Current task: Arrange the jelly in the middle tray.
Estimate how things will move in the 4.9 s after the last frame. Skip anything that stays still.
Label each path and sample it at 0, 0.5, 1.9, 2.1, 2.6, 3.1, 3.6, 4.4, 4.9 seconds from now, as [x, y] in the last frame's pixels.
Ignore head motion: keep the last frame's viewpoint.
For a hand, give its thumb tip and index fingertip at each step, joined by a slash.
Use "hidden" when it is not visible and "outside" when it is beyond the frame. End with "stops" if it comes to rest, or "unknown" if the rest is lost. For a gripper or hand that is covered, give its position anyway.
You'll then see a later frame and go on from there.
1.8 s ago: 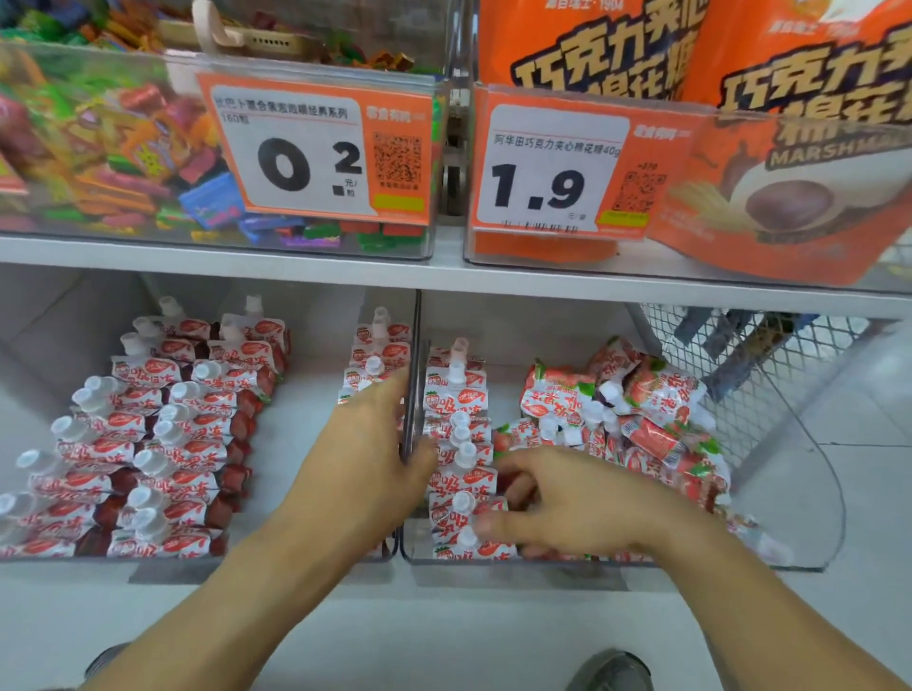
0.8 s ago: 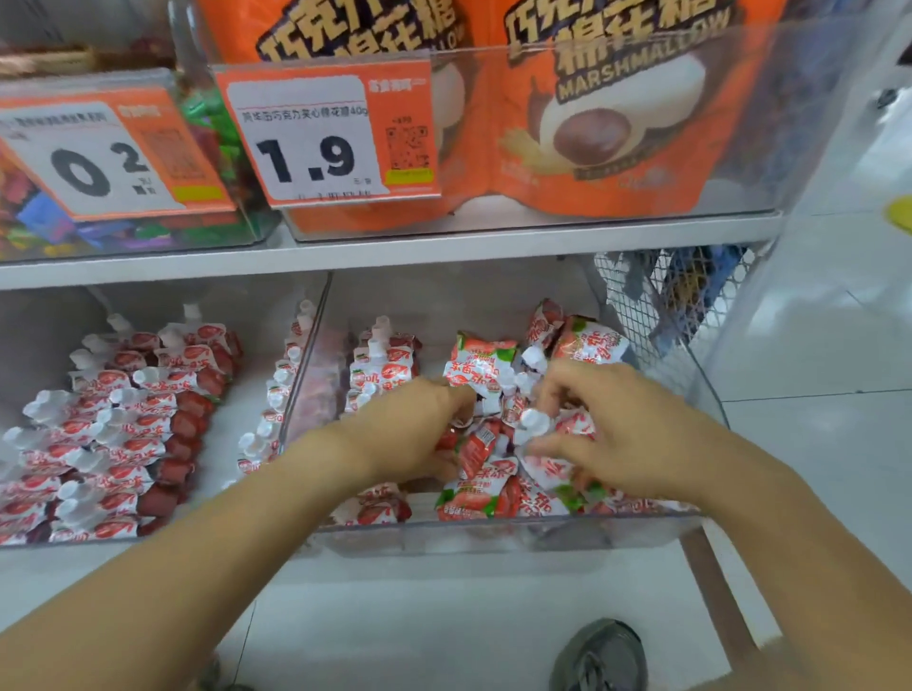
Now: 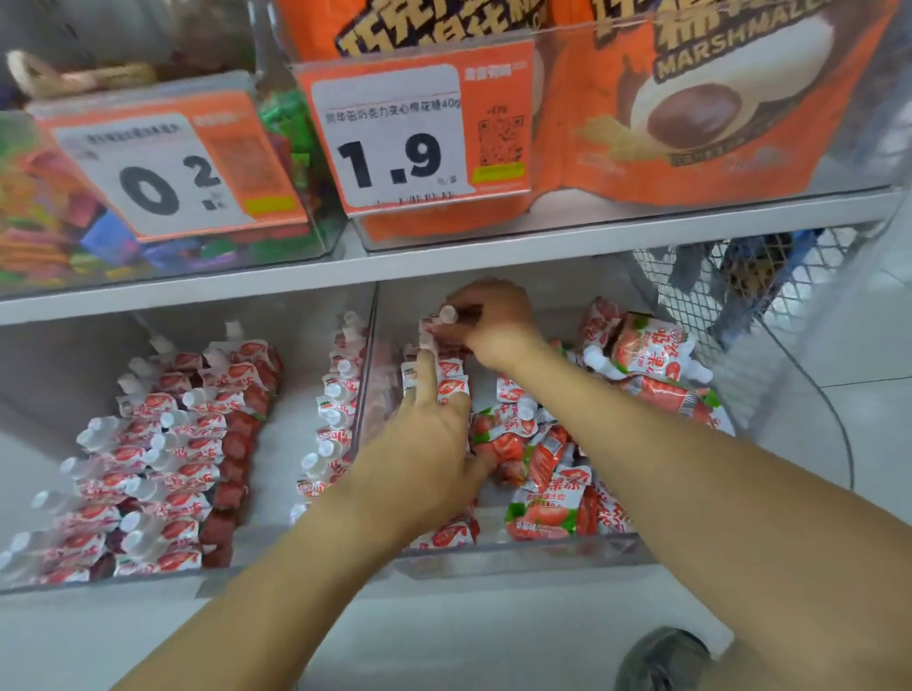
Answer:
red and white jelly pouch: hidden hidden hidden hidden hidden hidden [520, 466] [547, 452] [527, 474]
red and white jelly pouch: [550, 507] [550, 507] [550, 507] [550, 507] [550, 507] [550, 507] [550, 507] [587, 497] [611, 496]
left hand: [497, 446]/[461, 413] [378, 440]/[380, 428] [377, 433]/[377, 407] [381, 429]/[373, 410] [377, 438]/[373, 426] [379, 436]/[373, 421] [385, 443]/[373, 413] [538, 468]/[535, 418] [506, 465]/[535, 439]
right hand: [436, 328]/[445, 319] [427, 326]/[423, 320] [425, 295]/[449, 316] [407, 307]/[447, 329] [419, 361]/[456, 355] [401, 386]/[457, 372] [420, 370]/[435, 356] [619, 514]/[583, 456] [652, 498]/[610, 465]

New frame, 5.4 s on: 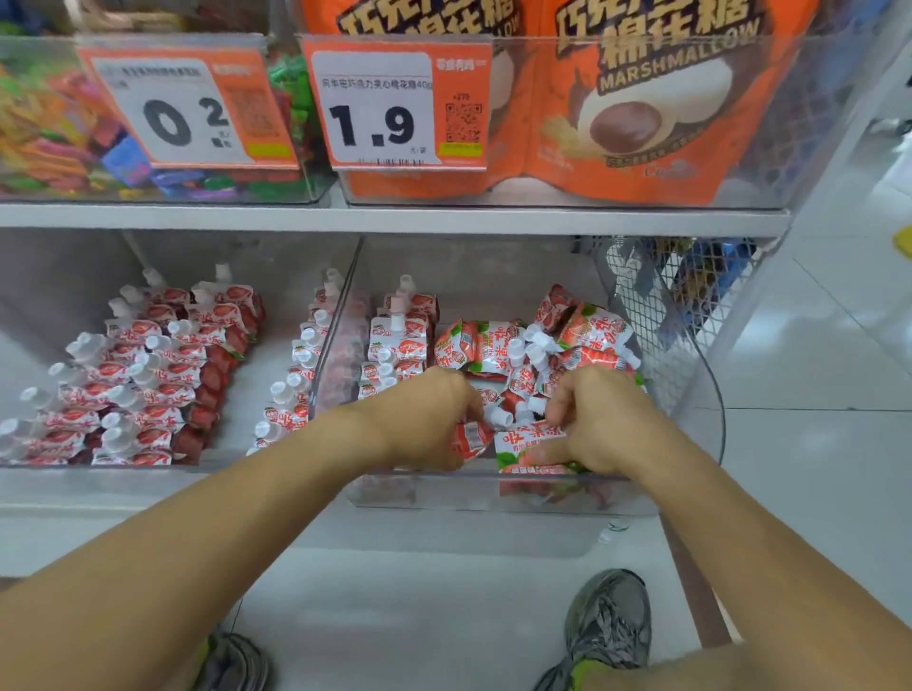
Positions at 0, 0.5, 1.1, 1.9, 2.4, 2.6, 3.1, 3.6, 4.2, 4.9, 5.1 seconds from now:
red and white jelly pouch: [472, 435] [471, 386] [457, 381] [460, 434] [464, 446] stops
red and white jelly pouch: [532, 447] [529, 447] [514, 423] [482, 449] [473, 461] [469, 458] [459, 462] stops
red and white jelly pouch: hidden hidden hidden [463, 378] [471, 387] [457, 393] [469, 333] [468, 358] [462, 414] stops
left hand: [461, 453]/[484, 422] [470, 401]/[476, 338] [432, 372]/[452, 335] [481, 463]/[490, 413] [482, 465]/[499, 432] [464, 466]/[476, 430] [467, 448]/[462, 399] [458, 371]/[449, 356] [469, 410]/[467, 405] stops
right hand: [522, 459]/[551, 431] [544, 456]/[534, 427] [531, 415]/[529, 403] [479, 456]/[501, 432] [469, 397]/[461, 366] [457, 420]/[449, 369] [463, 356]/[492, 329] [461, 388]/[461, 343] [475, 316]/[475, 284] [466, 353]/[464, 325] [459, 364]/[456, 341]

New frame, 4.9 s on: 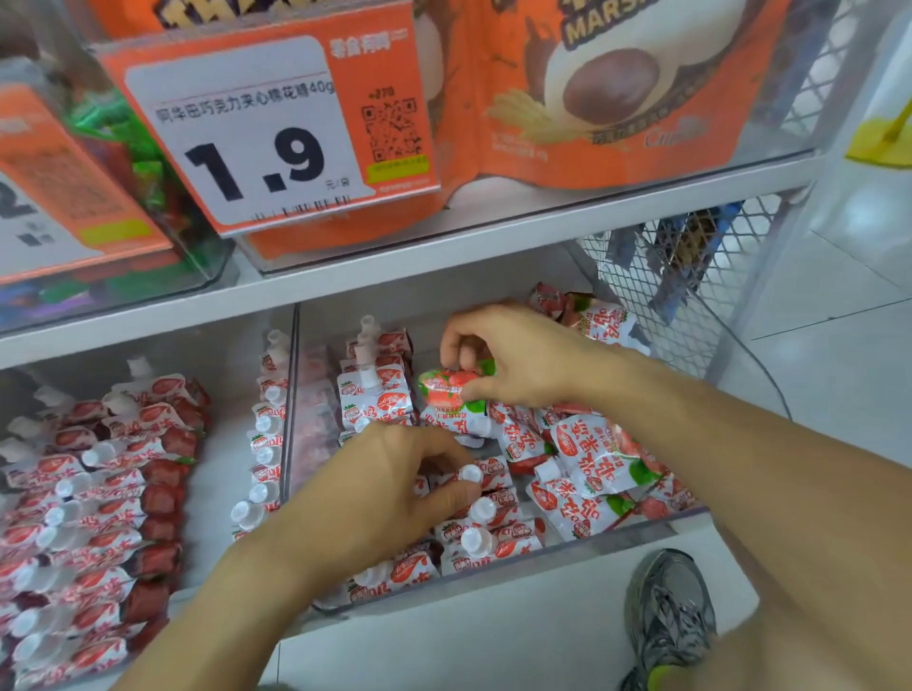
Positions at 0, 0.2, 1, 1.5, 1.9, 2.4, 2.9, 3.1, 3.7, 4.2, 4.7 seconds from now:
red and white jelly pouch: [450, 390] [450, 399] [434, 404] [466, 377] [463, 443] [465, 451] stops
red and white jelly pouch: [516, 433] [516, 433] [516, 433] [508, 382] [456, 378] [454, 421] [456, 412] [458, 423] stops
red and white jelly pouch: hidden hidden hidden hidden hidden [487, 368] [469, 335] [459, 360] [446, 385] [457, 389] [457, 389]
red and white jelly pouch: hidden hidden hidden hidden hidden hidden hidden hidden [536, 420] [524, 419] [503, 316]
left hand: [484, 484]/[476, 461] [487, 478]/[477, 467] [425, 401]/[415, 395] [452, 405]/[445, 410] [466, 439]/[442, 419] [459, 429]/[441, 416] [442, 411]/[446, 410] [468, 427]/[450, 398] [457, 421]/[418, 364] [462, 419]/[452, 386] [463, 418]/[452, 378]
right hand: [459, 395]/[448, 363] [455, 409]/[443, 379] [491, 468]/[468, 406] [517, 377]/[539, 355] [445, 393]/[474, 362] [494, 388]/[472, 333] [461, 348]/[461, 312] [464, 395]/[453, 332] [439, 397]/[425, 383] [514, 459]/[490, 375] [482, 328]/[493, 308]

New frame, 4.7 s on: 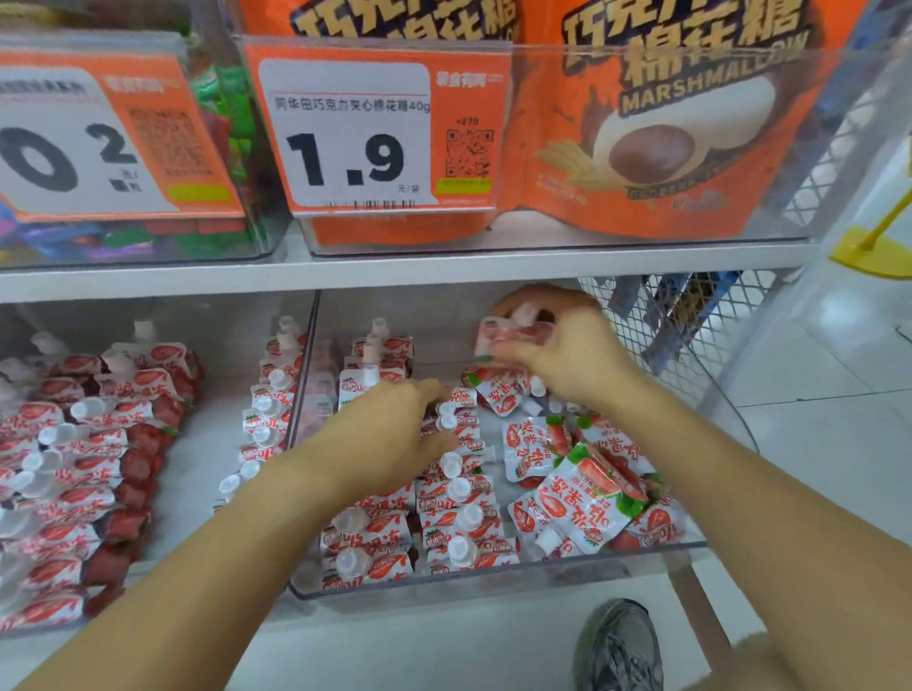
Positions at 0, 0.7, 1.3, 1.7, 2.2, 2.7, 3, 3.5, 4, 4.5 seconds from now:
red and white jelly pouch: [513, 339] [438, 370] [437, 380] [447, 378] stops
red and white jelly pouch: hidden hidden hidden [499, 395] [505, 401] [525, 328] [457, 343] [450, 359] stops
red and white jelly pouch: [534, 446] [534, 446] [534, 446] [534, 446] [534, 446] [534, 446] [534, 446] [528, 439] [550, 372] [478, 310]
left hand: [459, 429]/[453, 390] [318, 419]/[306, 344] [317, 412]/[301, 345] [316, 416]/[302, 347] [466, 374]/[455, 323] [461, 399]/[452, 350] [457, 390]/[458, 356] [453, 391]/[439, 356] [453, 389]/[439, 358] [452, 403]/[447, 335]
right hand: [490, 348]/[503, 330] [428, 365]/[442, 361] [438, 388]/[440, 403] [511, 425]/[509, 396] [524, 479]/[531, 423] [524, 335]/[530, 307] [449, 349]/[457, 351] [515, 416]/[512, 384] [532, 380]/[559, 358] [473, 327]/[500, 304]

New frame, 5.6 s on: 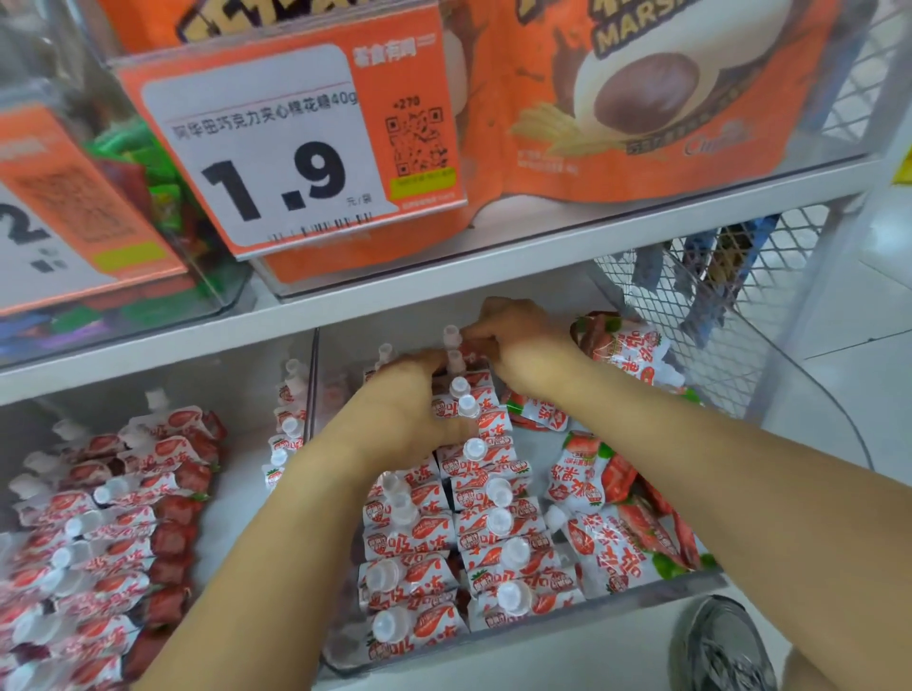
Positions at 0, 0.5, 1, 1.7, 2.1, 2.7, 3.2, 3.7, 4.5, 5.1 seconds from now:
red and white jelly pouch: [587, 473] [587, 473] [587, 473] [588, 429] [518, 430] [535, 424] [561, 417] [572, 431] [492, 382] [477, 385]
red and white jelly pouch: [610, 549] [610, 549] [610, 549] [610, 549] [611, 536] [635, 483] [711, 436] [667, 450] [508, 450] [479, 464]
red and white jelly pouch: hidden hidden [626, 350] [626, 350] [626, 350] [626, 350] [626, 350] [626, 350] [605, 352] [602, 351]
red and white jelly pouch: hidden hidden hidden hidden hidden hidden hidden hidden [675, 439] [649, 436]
left hand: [484, 421]/[464, 352] [487, 423]/[466, 360] [498, 416]/[466, 371] [612, 460]/[587, 392] [522, 419]/[497, 405] [542, 406]/[517, 399] [570, 393]/[553, 394] [583, 406]/[594, 372] [488, 415]/[483, 392] [485, 424]/[477, 398]
right hand: [474, 342]/[472, 347] [498, 348]/[469, 344] [515, 376]/[494, 345] [631, 423]/[608, 407] [640, 549]/[574, 469] [628, 472]/[586, 421] [742, 465]/[731, 401] [674, 474]/[647, 408] [602, 411]/[594, 321] [649, 485]/[596, 399]

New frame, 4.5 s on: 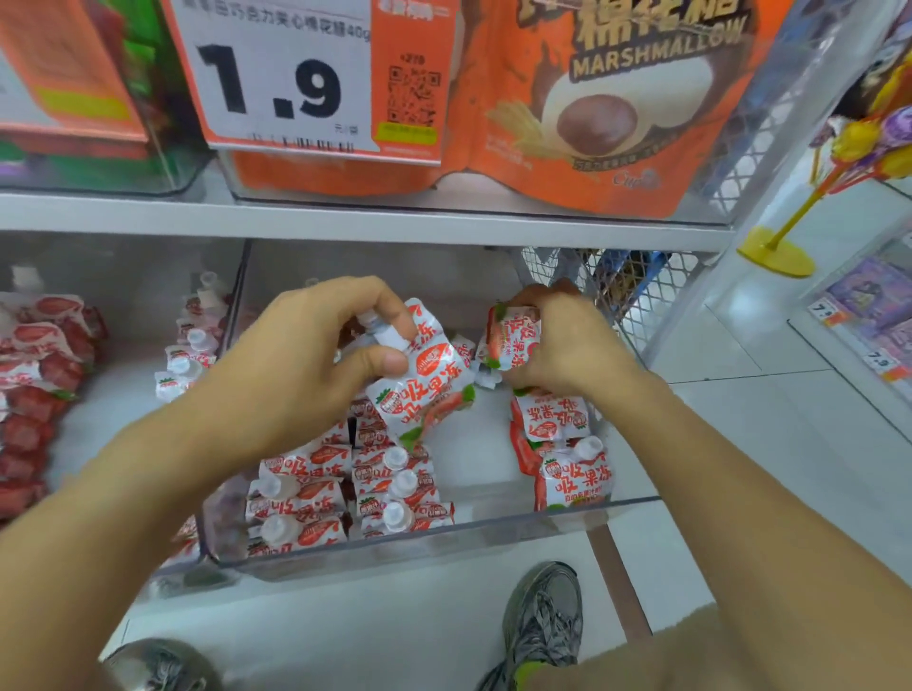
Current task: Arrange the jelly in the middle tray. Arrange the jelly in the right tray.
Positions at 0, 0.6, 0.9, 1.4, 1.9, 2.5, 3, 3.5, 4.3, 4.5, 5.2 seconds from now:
red and white jelly pouch: [416, 335] [399, 336] [414, 325] [423, 323] [431, 332] [430, 360] [429, 359] [484, 343] [558, 410] stops
red and white jelly pouch: [422, 388] [393, 395] [399, 383] [411, 379] [422, 378] [418, 389] [417, 388] [478, 369] [573, 449] stops
red and white jelly pouch: [551, 416] [532, 411] [533, 366] [495, 400] [490, 457] [479, 475] stops
left hand: [409, 360]/[410, 337] [405, 366]/[403, 341] [413, 353]/[413, 336] [423, 348]/[422, 330] [439, 344]/[440, 327] [446, 371]/[442, 333] [445, 372]/[440, 337] [490, 360]/[484, 323] [592, 428]/[565, 394] [584, 420]/[558, 396] [596, 428]/[551, 409]
right hand: [501, 383]/[512, 307] [523, 449]/[498, 374] [514, 424]/[525, 355] [505, 355]/[533, 384] [514, 457]/[491, 425] [557, 474]/[510, 389] [566, 466]/[523, 431] [550, 482]/[555, 446] [613, 498]/[624, 403] [608, 503]/[614, 412] [613, 425]/[611, 368]

